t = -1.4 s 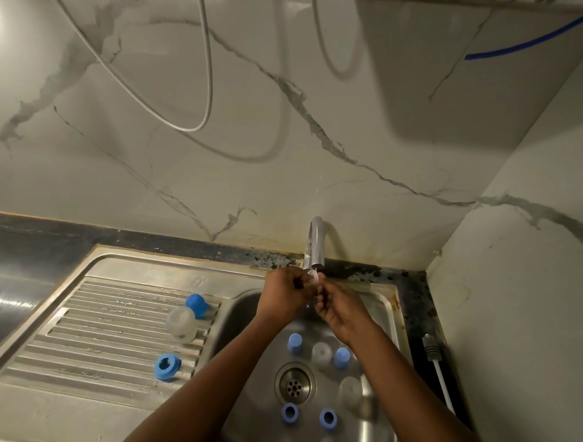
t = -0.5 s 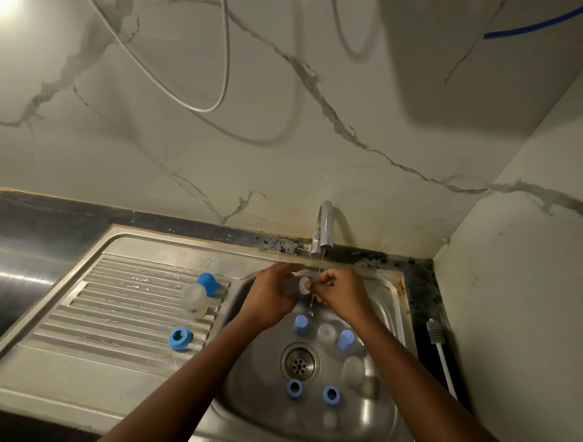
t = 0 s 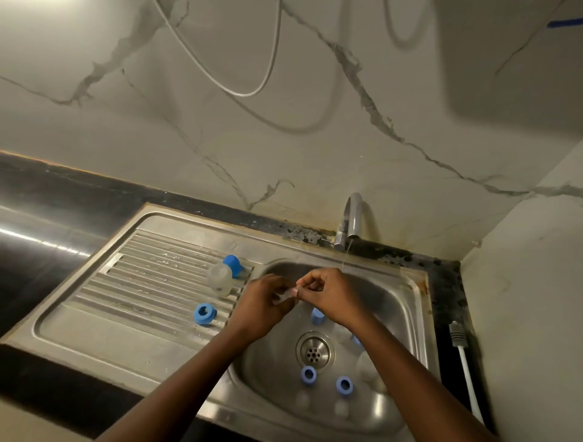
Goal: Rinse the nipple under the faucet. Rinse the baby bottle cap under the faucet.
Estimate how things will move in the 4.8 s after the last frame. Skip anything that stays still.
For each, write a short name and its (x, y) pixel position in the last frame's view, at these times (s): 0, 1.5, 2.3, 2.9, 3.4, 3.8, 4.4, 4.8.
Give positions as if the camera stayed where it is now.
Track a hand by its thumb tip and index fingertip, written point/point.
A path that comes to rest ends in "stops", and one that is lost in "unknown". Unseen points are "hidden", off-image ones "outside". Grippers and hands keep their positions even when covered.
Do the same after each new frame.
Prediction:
clear silicone bottle nipple: (288, 294) hidden (191, 338) stops
light blue bottle cap: (317, 316) hidden (319, 306) (320, 294) (338, 260) (350, 254) (340, 242) (347, 256)
left hand: (296, 297)/(297, 286) (213, 324)/(209, 313) (278, 317)/(275, 312) (298, 306)/(297, 297) (328, 265)/(331, 269) (337, 257)/(342, 257) (333, 239)/(344, 246) (340, 245)/(350, 254)
right hand: (293, 293)/(296, 288) (285, 320)/(284, 319) (313, 328)/(310, 304) (326, 296)/(329, 281) (347, 249)/(347, 246) (340, 248)/(350, 244) (348, 240)/(344, 234) (349, 240)/(348, 244)

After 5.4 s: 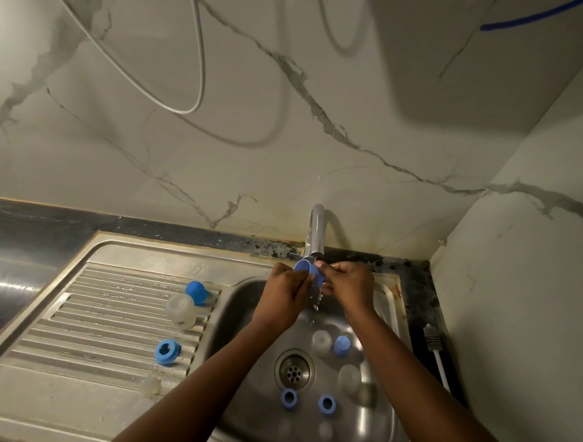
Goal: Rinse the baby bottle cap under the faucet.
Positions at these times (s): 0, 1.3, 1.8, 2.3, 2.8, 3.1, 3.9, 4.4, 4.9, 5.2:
light blue bottle cap: (309, 272) (323, 267) (317, 275) (315, 265) (315, 265) (314, 269) (307, 293) (272, 296) (182, 271) (149, 272)
left hand: (310, 276)/(309, 288) (315, 276)/(330, 267) (284, 298)/(308, 276) (298, 263)/(319, 263) (311, 272)/(318, 262) (280, 293)/(309, 263) (285, 297)/(291, 273) (238, 320)/(248, 289) (179, 293)/(174, 264) (149, 283)/(142, 263)
right hand: (319, 262)/(320, 274) (316, 272)/(311, 262) (308, 288)/(311, 261) (309, 276)/(312, 255) (309, 272)/(310, 266) (305, 281)/(311, 256) (294, 305)/(300, 284) (266, 307)/(271, 295) (176, 282)/(183, 243) (149, 275)/(161, 241)

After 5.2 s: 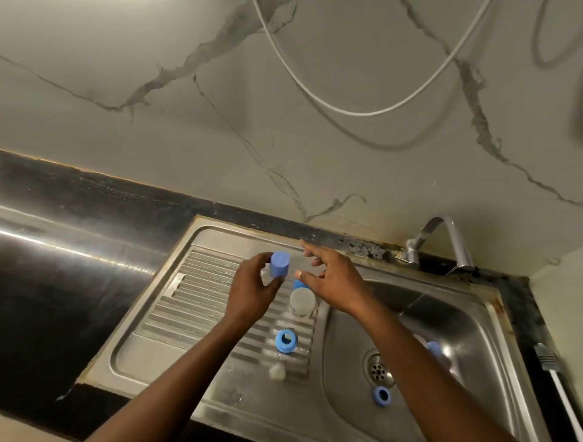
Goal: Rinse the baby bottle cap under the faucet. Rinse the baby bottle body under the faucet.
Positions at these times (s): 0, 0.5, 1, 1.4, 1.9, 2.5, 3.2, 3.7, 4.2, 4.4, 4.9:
light blue bottle cap: (280, 264) (274, 277) stops
clear baby bottle body: hidden hidden hidden hidden (412, 342) (413, 307) (439, 281) (453, 277) (462, 286) (460, 284) (434, 275)
left hand: (283, 276)/(276, 256) (278, 288)/(271, 269) (285, 279)/(277, 257) (360, 297)/(358, 281) (381, 339)/(379, 323) (393, 332)/(390, 314) (454, 292)/(450, 269) (451, 269)/(450, 265) (458, 275)/(460, 275) (454, 273)/(451, 271) (419, 262)/(422, 271)
right hand: (297, 271)/(302, 237) (345, 293)/(344, 278) (368, 306)/(366, 293) (389, 317)/(387, 303) (418, 351)/(409, 323) (415, 313)/(425, 293) (463, 270)/(456, 269) (464, 268)/(462, 267) (482, 275)/(469, 283) (479, 276)/(472, 278) (451, 269)/(455, 259)

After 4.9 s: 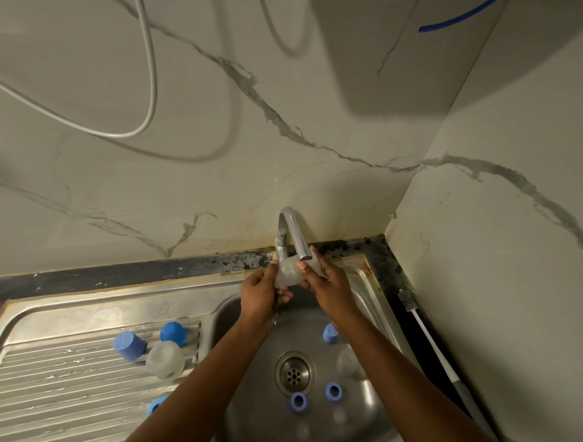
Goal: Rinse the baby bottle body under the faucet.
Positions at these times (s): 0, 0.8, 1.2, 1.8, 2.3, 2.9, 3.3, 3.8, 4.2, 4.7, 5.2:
clear baby bottle body: (295, 271) (290, 280) (291, 278) (310, 275) (303, 282) (313, 280) (309, 281) (300, 286) (301, 287) (294, 292) (288, 316)
left hand: (274, 265)/(282, 272) (282, 286)/(272, 269) (287, 285)/(278, 265) (295, 284)/(297, 262) (295, 269)/(307, 265) (275, 302)/(301, 264) (307, 296)/(309, 272) (286, 290)/(284, 267) (273, 298)/(276, 276) (267, 300)/(271, 279) (274, 322)/(273, 288)
right hand: (300, 263)/(307, 249) (309, 274)/(313, 272) (301, 292)/(300, 261) (309, 286)/(319, 253) (304, 290)/(310, 263) (307, 295)/(315, 264) (299, 294)/(309, 267) (290, 298)/(306, 272) (290, 300)/(306, 272) (290, 304)/(302, 275) (284, 312)/(288, 308)

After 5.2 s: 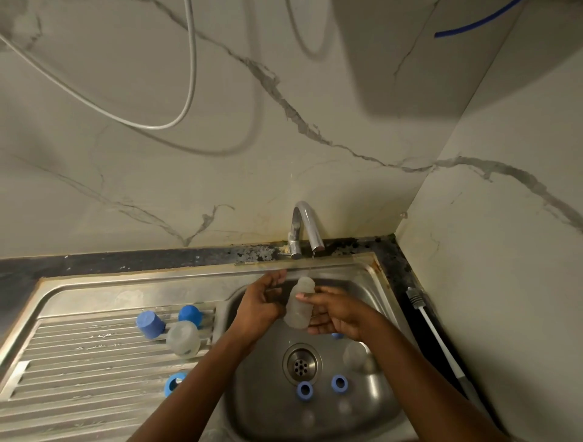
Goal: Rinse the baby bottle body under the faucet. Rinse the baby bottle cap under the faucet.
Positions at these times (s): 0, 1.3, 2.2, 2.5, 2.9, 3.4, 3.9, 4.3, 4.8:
clear baby bottle body: (300, 303) (248, 327) (128, 349) (135, 347) (138, 351) stops
light blue bottle screw ring: (304, 390) (304, 390) (304, 390) (304, 390) (304, 390) (304, 390) (304, 390) (300, 390) (299, 376)
left hand: (286, 308)/(286, 276) (260, 341)/(241, 316) (143, 360)/(123, 344) (147, 359)/(129, 343) (148, 363)/(125, 340) (154, 359)/(137, 343) (247, 375)/(243, 365) (255, 384)/(251, 375) (260, 372)/(259, 364)
right hand: (296, 298)/(300, 297) (293, 328)/(289, 330) (230, 358)/(227, 360) (230, 359)/(226, 360) (226, 358)/(224, 359) (229, 347)/(227, 348) (284, 379)/(286, 376) (300, 386)/(301, 378) (300, 377)/(302, 380)

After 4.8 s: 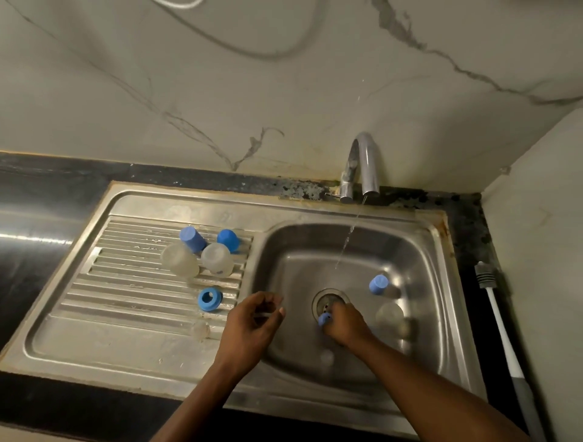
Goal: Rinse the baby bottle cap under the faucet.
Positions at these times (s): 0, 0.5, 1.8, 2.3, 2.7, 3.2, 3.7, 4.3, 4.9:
light blue bottle screw ring: (325, 319) (352, 228) (355, 208) (358, 205) (353, 203) (358, 204) (361, 208) (364, 206) (368, 210)
left hand: (282, 308)/(282, 301) (334, 240)/(339, 231) (342, 203)/(359, 207) (346, 201)/(362, 203) (340, 201)/(355, 200) (359, 206)/(370, 205) (335, 245)/(361, 206) (367, 227)/(383, 199) (327, 251)/(362, 211)
right hand: (326, 321)/(327, 324) (352, 233)/(355, 217) (364, 203)/(352, 200) (360, 196)/(354, 198) (350, 202)/(348, 193) (362, 199)/(354, 198) (370, 199)/(355, 198) (367, 201)/(359, 193) (373, 189)/(357, 205)

